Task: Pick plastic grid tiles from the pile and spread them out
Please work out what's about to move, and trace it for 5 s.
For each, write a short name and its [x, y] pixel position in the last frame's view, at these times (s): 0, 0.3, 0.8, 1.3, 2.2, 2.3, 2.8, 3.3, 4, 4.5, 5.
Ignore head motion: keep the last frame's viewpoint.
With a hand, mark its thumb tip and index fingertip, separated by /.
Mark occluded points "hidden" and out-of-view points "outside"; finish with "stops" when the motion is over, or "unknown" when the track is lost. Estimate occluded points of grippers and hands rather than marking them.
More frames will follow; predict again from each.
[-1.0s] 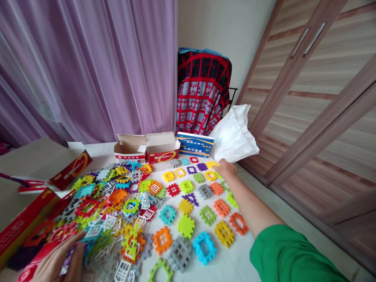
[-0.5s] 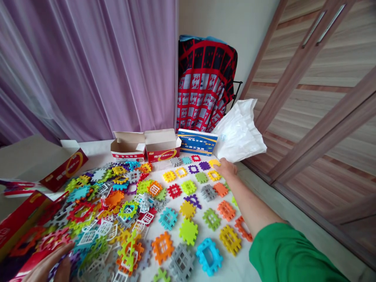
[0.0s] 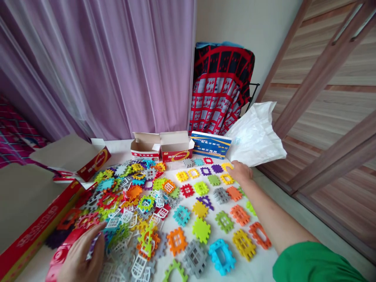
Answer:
yellow open-frame plastic tile: hidden hidden hidden [146, 191] [143, 232] [145, 239] [178, 258] [213, 265] [258, 247] [255, 238] [230, 254]
right hand: [227, 167]/[231, 164] [191, 172]/[189, 168] [139, 181]/[140, 178] [146, 186]/[145, 190] [150, 241]/[152, 215] [155, 241]/[152, 218] outside/[185, 247] [216, 278]/[221, 255] [251, 252]/[255, 238] [260, 253]/[259, 237] [239, 272]/[237, 250]

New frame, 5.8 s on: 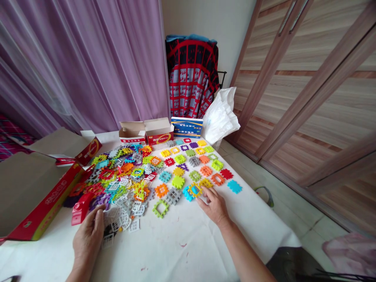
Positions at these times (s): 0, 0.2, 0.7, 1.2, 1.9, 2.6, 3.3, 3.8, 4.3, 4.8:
yellow open-frame plastic tile: [195, 190] [195, 189] [198, 188] [213, 181] [211, 182] [213, 181] [209, 184] stops
right hand: [199, 197]/[199, 188] [199, 197]/[199, 188] [201, 194]/[203, 186] [213, 186]/[215, 182] [211, 187]/[214, 183] [213, 186]/[215, 182] [209, 189]/[212, 182] stops

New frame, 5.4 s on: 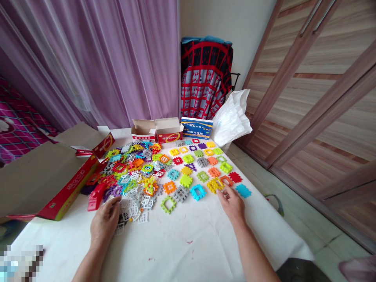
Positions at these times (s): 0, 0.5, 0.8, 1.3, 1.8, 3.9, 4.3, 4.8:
yellow open-frame plastic tile: [217, 185] [217, 184] [216, 185] [217, 185] [218, 183] [169, 147] stops
right hand: [219, 189]/[221, 185] [218, 190]/[221, 185] [218, 189]/[221, 184] [218, 189]/[221, 184] [220, 189]/[222, 183] [164, 150]/[167, 149] [154, 162]/[156, 158] [152, 156]/[153, 159]

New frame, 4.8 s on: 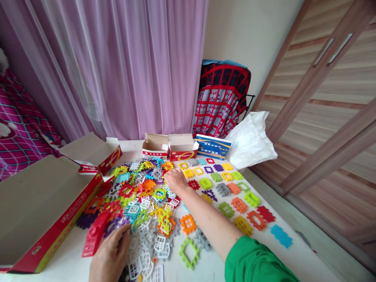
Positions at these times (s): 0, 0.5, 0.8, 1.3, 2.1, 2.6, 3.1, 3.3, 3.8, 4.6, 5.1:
lime green plastic grid tile: [167, 179] [165, 201] [158, 229] [160, 241] [168, 243] [178, 241] [228, 239] [227, 235] [226, 233] [191, 251] [190, 251]
left hand: [128, 233]/[130, 227] [133, 235]/[135, 227] [151, 242]/[150, 239] [152, 244]/[151, 252] [165, 254]/[159, 264] [162, 253]/[159, 257] [120, 233]/[126, 231] [117, 232]/[123, 229] [119, 231]/[127, 230] stops
right hand: [166, 178]/[166, 181] [168, 195]/[167, 194] [161, 222]/[160, 218] [161, 258]/[167, 226] [170, 256]/[175, 235] [178, 252]/[186, 235] [228, 252]/[233, 239] [227, 247]/[231, 235] [227, 245]/[229, 233] [193, 266]/[197, 248] [193, 265]/[197, 247]

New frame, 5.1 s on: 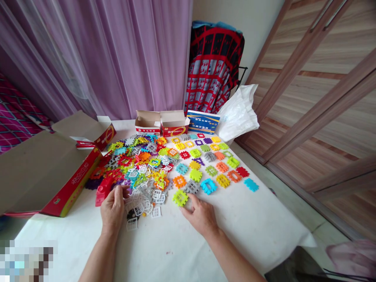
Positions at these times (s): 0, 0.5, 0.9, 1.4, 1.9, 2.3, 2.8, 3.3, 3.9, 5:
lime green plastic grid tile: [180, 197] [183, 195] [183, 195] [183, 196] [189, 197] [194, 198] [193, 195] [194, 194] [196, 193] [218, 185]
left hand: [122, 184]/[129, 187] [123, 185]/[129, 187] [123, 184]/[129, 188] [124, 184]/[129, 188] [130, 186]/[132, 187] [180, 208]/[174, 194] [180, 203]/[176, 192] [176, 202]/[176, 188] [146, 187]/[144, 181] [142, 189]/[141, 181]

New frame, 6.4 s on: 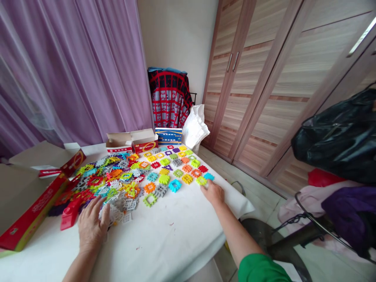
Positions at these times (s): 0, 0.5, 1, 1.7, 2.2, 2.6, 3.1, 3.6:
left hand: [107, 205]/[107, 198] [94, 217]/[96, 210] [86, 222]/[90, 216] [87, 218]/[90, 212] [77, 215]/[80, 209] [76, 212]/[79, 205] [80, 209]/[82, 205] [82, 207]/[85, 205]
right hand: [203, 185]/[207, 183] [202, 185]/[207, 183] [213, 184]/[214, 183] [211, 189]/[209, 188] [170, 186]/[167, 186] [132, 193]/[131, 183] [119, 196]/[116, 192] [117, 193]/[114, 195]

